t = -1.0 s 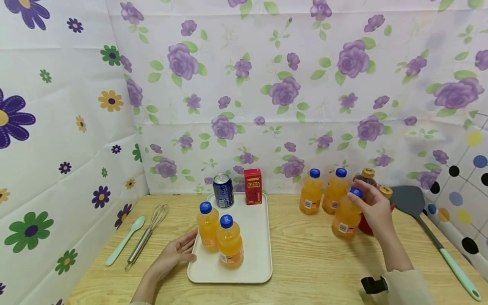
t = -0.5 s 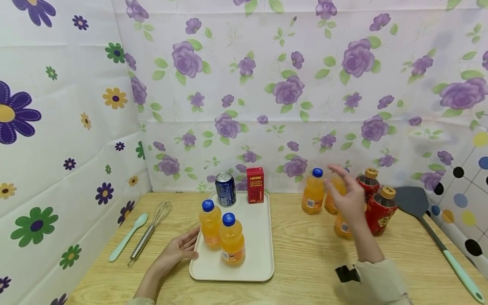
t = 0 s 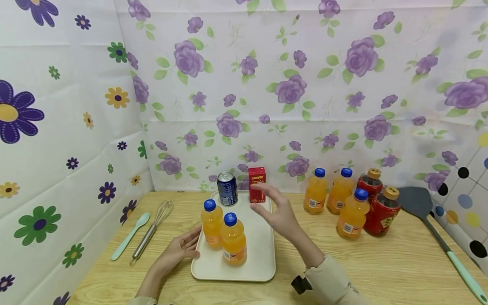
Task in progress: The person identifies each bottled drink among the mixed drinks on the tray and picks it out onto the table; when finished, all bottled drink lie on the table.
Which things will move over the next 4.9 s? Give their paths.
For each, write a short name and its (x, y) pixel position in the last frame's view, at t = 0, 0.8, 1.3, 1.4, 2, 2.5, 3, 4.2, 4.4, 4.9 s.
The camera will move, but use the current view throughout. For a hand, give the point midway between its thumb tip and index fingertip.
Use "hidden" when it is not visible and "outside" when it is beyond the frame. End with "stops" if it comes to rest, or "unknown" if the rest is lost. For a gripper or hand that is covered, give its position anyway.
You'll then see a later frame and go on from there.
orange juice bottle with blue cap: (233, 241) (233, 241) (233, 240) (234, 239) (258, 217) (300, 208) (321, 209) stops
right hand: (249, 195) (222, 216) (222, 219) (223, 217) (252, 191) (293, 183) (317, 183) (320, 182) (318, 179) (272, 193)

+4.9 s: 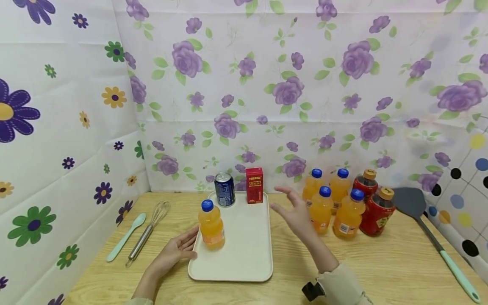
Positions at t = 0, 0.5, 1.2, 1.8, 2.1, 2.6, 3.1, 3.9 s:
orange juice bottle with blue cap: (211, 225) (211, 225) (211, 225) (211, 225) (223, 209) (261, 194) (284, 197) (289, 201)
right hand: (269, 194) (227, 198) (202, 209) (202, 210) (216, 194) (255, 180) (278, 181) (284, 185)

